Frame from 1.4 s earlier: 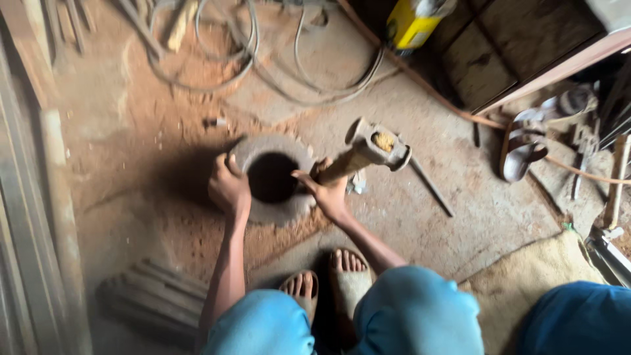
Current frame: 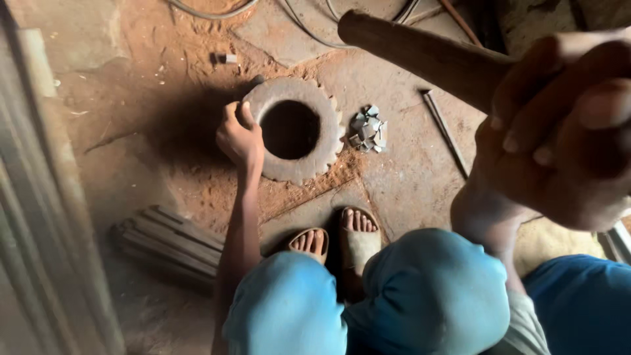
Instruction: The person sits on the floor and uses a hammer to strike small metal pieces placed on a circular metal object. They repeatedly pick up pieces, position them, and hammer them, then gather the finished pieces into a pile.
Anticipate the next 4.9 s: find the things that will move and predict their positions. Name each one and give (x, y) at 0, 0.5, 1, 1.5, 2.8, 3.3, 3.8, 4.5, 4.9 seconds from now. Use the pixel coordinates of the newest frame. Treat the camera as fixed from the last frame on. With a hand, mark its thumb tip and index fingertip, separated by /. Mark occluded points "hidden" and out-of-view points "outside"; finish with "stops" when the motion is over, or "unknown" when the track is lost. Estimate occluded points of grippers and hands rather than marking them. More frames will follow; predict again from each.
wooden-handled hammer: (493, 84) (478, 71) (374, 83) (358, 69) (380, 148) (355, 153) (407, 188) (393, 166) (393, 166)
small square metal piece: hidden hidden hidden hidden hidden hidden hidden (363, 112) (373, 99)
left hand: (243, 98)/(239, 99) (243, 79)/(238, 83) (247, 93)/(239, 89) (366, 40)/outside (269, 79)/(264, 58) (254, 110)/(221, 92) (342, 94)/(341, 88) (336, 96)/(338, 88) (358, 107)/(366, 88)
right hand: (505, 99)/(505, 84) (385, 133)/(392, 125) (337, 85)/(349, 82) (316, 129)/(330, 121) (368, 161)/(371, 153) (357, 176)/(361, 179) (394, 206)/(398, 210) (366, 113)/(366, 104) (380, 112)/(384, 110)

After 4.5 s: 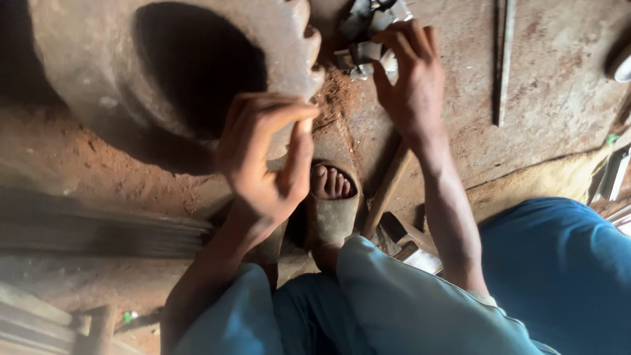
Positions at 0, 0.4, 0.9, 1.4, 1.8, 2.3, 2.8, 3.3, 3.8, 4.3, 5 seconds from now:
wooden-handled hammer: (396, 170) (396, 170) (396, 170) (406, 187) (347, 179) (366, 170) (381, 164) (371, 158) stops
small square metal piece: (369, 51) (389, 93) (308, 151) (282, 145) (276, 141) (279, 128) (271, 173) (308, 219) (325, 231) (305, 201) (313, 186)
left hand: (305, 113)/(308, 104) (352, 128)/(376, 102) (295, 153)/(292, 148) (279, 145)/(266, 147) (269, 149)/(260, 144) (264, 139)/(261, 141) (269, 172)/(263, 172) (290, 209)/(299, 208) (312, 219)/(312, 216) (296, 198)/(294, 195) (298, 194)/(294, 176)
right hand: (374, 53)/(378, 37) (399, 101)/(407, 98) (416, 150)/(432, 148) (396, 207)/(415, 164) (359, 204)/(372, 181) (360, 199)/(385, 177) (382, 183)/(396, 157) (317, 222)/(321, 208) (342, 247)/(348, 235) (354, 172)/(352, 167) (339, 202)/(337, 179)

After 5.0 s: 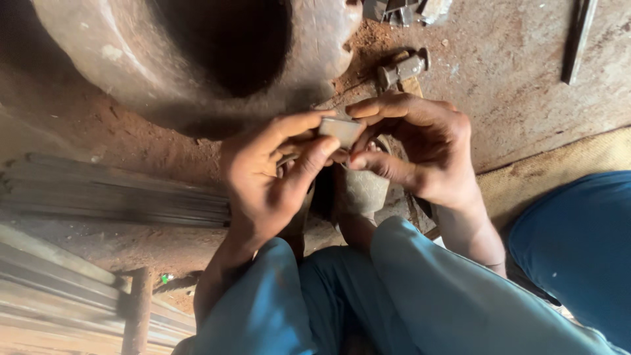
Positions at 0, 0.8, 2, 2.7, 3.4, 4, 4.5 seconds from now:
wooden-handled hammer: (410, 89) (410, 89) (350, 149) (362, 141) (388, 146) (356, 165) (357, 177)
small square metal piece: (340, 131) (318, 105) (288, 104) (289, 96) (289, 106) (267, 95) (275, 102)
left hand: (322, 140)/(319, 119) (313, 114)/(304, 100) (280, 80)/(257, 90) (278, 79)/(253, 72) (286, 105)/(275, 103) (262, 94)/(251, 103) (263, 111)/(251, 104)
right hand: (369, 151)/(369, 124) (400, 103)/(410, 95) (383, 156)/(368, 136) (376, 164)/(377, 134) (382, 166)/(405, 134) (359, 164)/(372, 160) (359, 161)/(356, 160)

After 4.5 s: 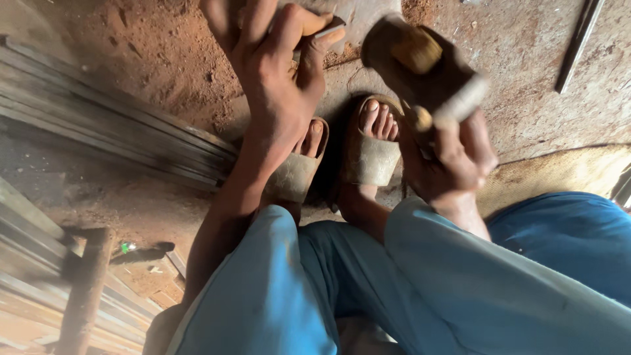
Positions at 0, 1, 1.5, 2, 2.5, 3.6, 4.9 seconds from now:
wooden-handled hammer: (422, 110) (427, 94) (422, 123) stops
small square metal piece: (330, 29) (345, 37) (388, 69) (415, 87) (432, 47) (428, 23) (428, 23)
left hand: (312, 39)/(310, 21) (347, 48)/(343, 21) (368, 80)/(391, 34) (366, 120)/(370, 113) (382, 88)/(379, 70) (377, 91)/(373, 75) (368, 24)/outside
right hand: (409, 105)/(430, 88) (405, 134)/(443, 88) (415, 123)/(441, 88) (422, 95)/(426, 85) (447, 44)/(446, 39) outside (413, 145)/(428, 127)

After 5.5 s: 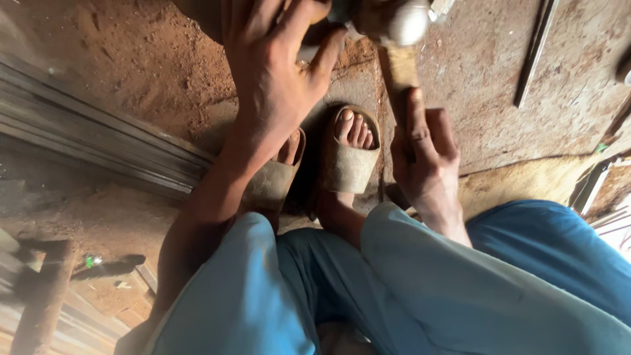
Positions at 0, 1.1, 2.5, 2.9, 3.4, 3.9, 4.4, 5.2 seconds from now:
wooden-handled hammer: (401, 79) (398, 59) (421, 102) (420, 118) (431, 120) (439, 121) (450, 111) (450, 111)
small square metal piece: hidden (345, 18) (351, 37) (386, 53) (389, 92) (388, 86) (433, 39) (433, 39)
left hand: (340, 30)/(323, 9) (338, 35)/(322, 13) (351, 40)/(334, 29) (368, 83)/(370, 33) (365, 83)/(363, 111) (378, 71)/(372, 94) (385, 37)/outside (394, 75)/(394, 65)
right hand: (410, 129)/(427, 93) (408, 122)/(413, 79) (397, 150)/(432, 109) (396, 156)/(422, 121) (392, 149)/(425, 122) (396, 137)/(425, 118) (398, 136)/(429, 117) (397, 133)/(428, 113)

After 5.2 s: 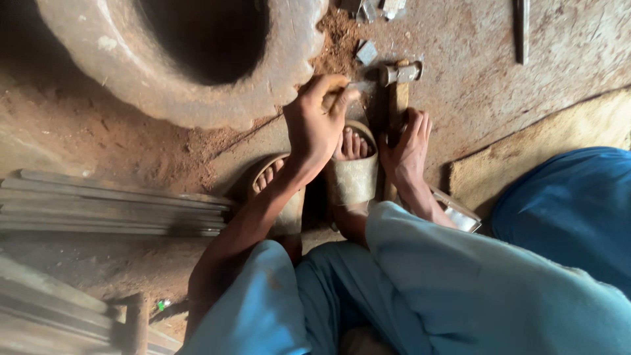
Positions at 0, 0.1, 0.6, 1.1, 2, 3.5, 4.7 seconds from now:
small square metal piece: (364, 50) (364, 50) (364, 50) (364, 50) (364, 50) (364, 50) (351, 90)
small square metal piece: (367, 53) (367, 53) (367, 53) (367, 53) (367, 53) (367, 53) (351, 83)
small square metal piece: (360, 91) (360, 105) (370, 71) (362, 56) (362, 56) (362, 56) (351, 83)
small square metal piece: hidden hidden hidden hidden (347, 156) (352, 68) (351, 90)
left hand: (353, 89)/(350, 80) (355, 103)/(350, 92) (355, 68)/(360, 55) (354, 30)/outside (343, 148)/(345, 143) (314, 132)/(312, 121) (316, 106)/(318, 97)
right hand: (384, 135)/(406, 109) (385, 134)/(406, 108) (385, 134)/(406, 109) (382, 134)/(405, 105) (384, 132)/(405, 104) (369, 28)/(370, 0) (348, 94)/(352, 81)

